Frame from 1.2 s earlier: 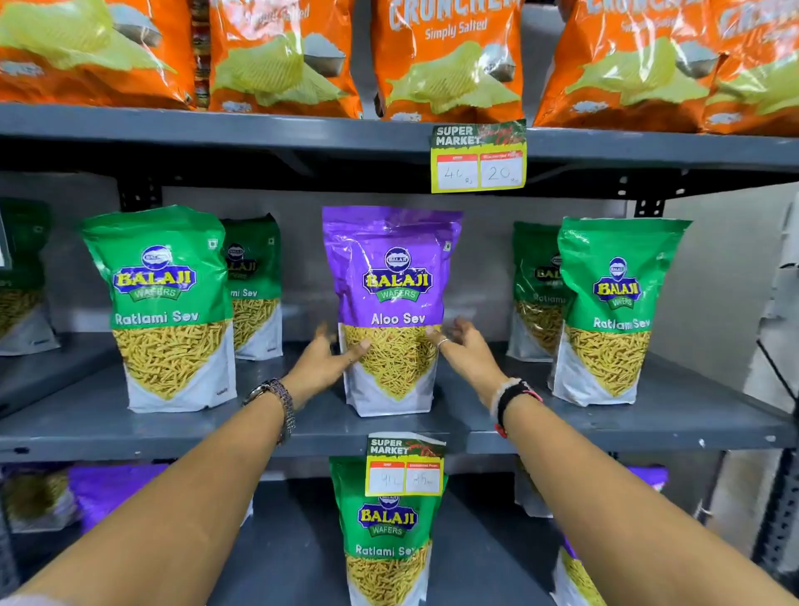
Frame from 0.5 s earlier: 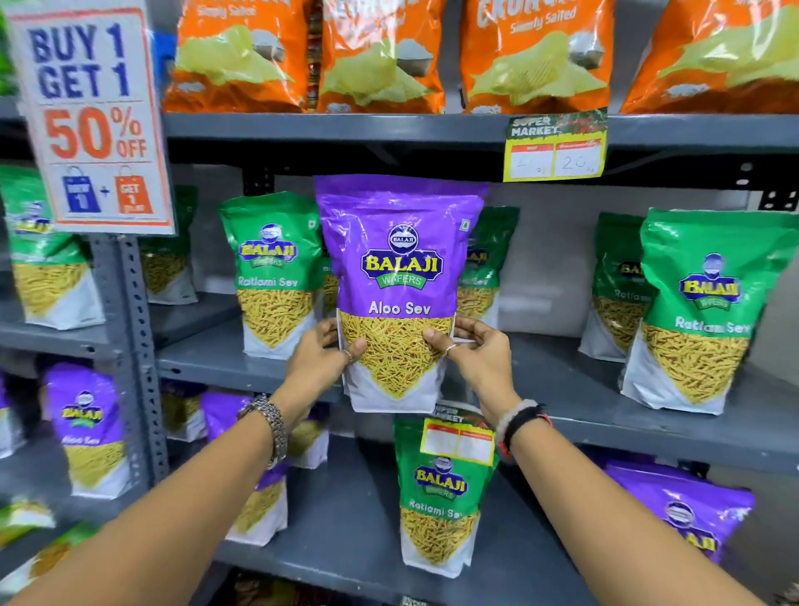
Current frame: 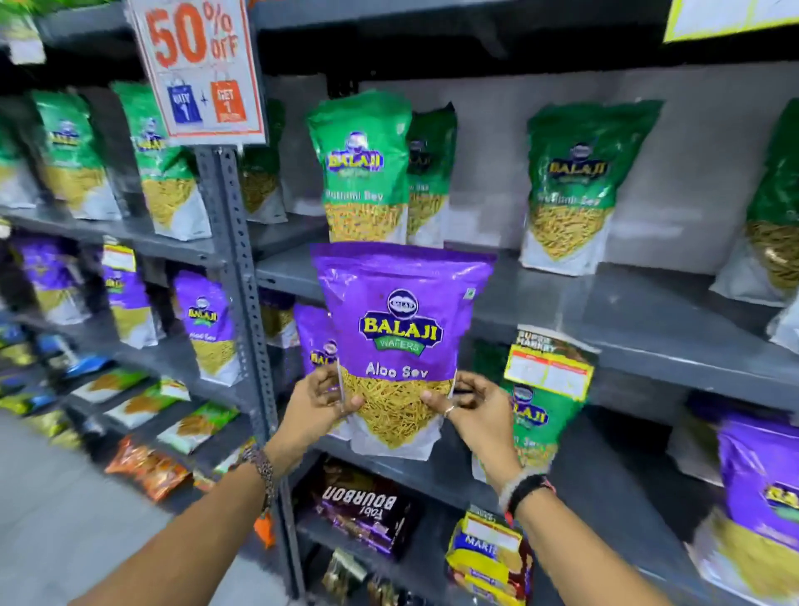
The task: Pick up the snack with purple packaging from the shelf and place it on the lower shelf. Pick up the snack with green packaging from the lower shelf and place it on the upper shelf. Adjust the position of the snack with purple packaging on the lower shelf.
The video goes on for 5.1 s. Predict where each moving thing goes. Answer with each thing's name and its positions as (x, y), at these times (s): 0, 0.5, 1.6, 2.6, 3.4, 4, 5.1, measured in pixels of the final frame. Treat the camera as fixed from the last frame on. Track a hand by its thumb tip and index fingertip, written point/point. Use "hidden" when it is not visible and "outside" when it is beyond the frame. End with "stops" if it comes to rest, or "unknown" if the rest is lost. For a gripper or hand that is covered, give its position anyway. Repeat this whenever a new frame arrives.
purple Balaji Aloo Sev pouch: (397, 350) (423, 402) (427, 396) stops
green Balaji Ratlami Sev pouch: (534, 419) (534, 419) (534, 419) (639, 526) (645, 219) (577, 213) (585, 214)
left hand: (354, 406)/(349, 376) (390, 442)/(385, 416) (470, 458)/(464, 443) (582, 561)/(580, 533) (582, 285)/(583, 269) (538, 255)/(529, 243) (429, 395)/(424, 386)
right hand: (421, 396)/(438, 381) (435, 437)/(450, 429) (524, 476)/(543, 480) (644, 597)/(654, 589) (698, 295)/(701, 286) (600, 255)/(611, 258) (554, 426)/(556, 429)

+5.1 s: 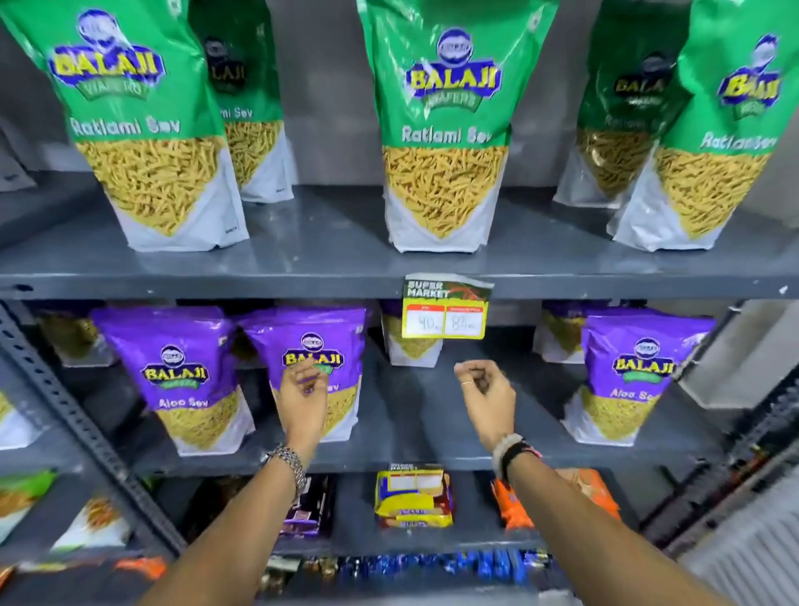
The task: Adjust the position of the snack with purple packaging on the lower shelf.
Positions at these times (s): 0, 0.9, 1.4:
purple Balaji Aloo Sev pouch: (320, 372) (360, 372) (415, 372)
left hand: (322, 375)/(314, 366) (339, 407)/(326, 401) (396, 401)/(383, 397)
right hand: (458, 367)/(460, 370) (392, 409)/(401, 383) (449, 409)/(455, 389)

